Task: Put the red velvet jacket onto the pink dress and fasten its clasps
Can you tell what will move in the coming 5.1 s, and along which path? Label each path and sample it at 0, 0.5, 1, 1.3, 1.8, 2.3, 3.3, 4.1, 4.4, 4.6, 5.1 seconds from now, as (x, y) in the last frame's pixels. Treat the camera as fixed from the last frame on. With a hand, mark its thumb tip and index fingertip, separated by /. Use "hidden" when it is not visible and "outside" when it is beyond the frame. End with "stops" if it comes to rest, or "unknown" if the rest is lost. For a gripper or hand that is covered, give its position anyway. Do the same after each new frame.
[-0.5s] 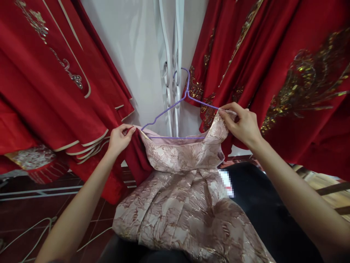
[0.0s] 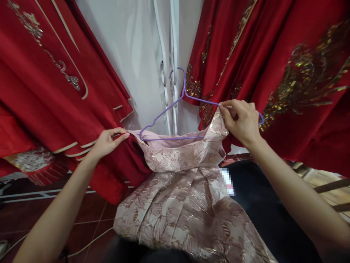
red velvet jacket: (137, 159) (142, 157) (151, 152) (147, 150) (134, 154) (156, 123) (178, 125) (180, 124) (180, 124) (181, 126) (182, 129)
left hand: (130, 135)/(130, 136) (148, 129)/(145, 131) (166, 124)/(161, 127) (146, 124)/(144, 126) (127, 125)/(125, 126) (153, 91)/(152, 95) (139, 105)/(139, 106) (140, 110)/(140, 107) (141, 111)/(141, 108) (140, 112)/(140, 109) (139, 115)/(139, 112)
right hand: (221, 109)/(220, 108) (215, 113)/(213, 112) (214, 112)/(214, 112) (215, 112)/(215, 111) (212, 113)/(211, 114) (194, 120)/(194, 121) (189, 104)/(194, 103) (209, 103)/(215, 102) (209, 105)/(221, 109) (211, 116)/(219, 116) (238, 115)/(233, 110)

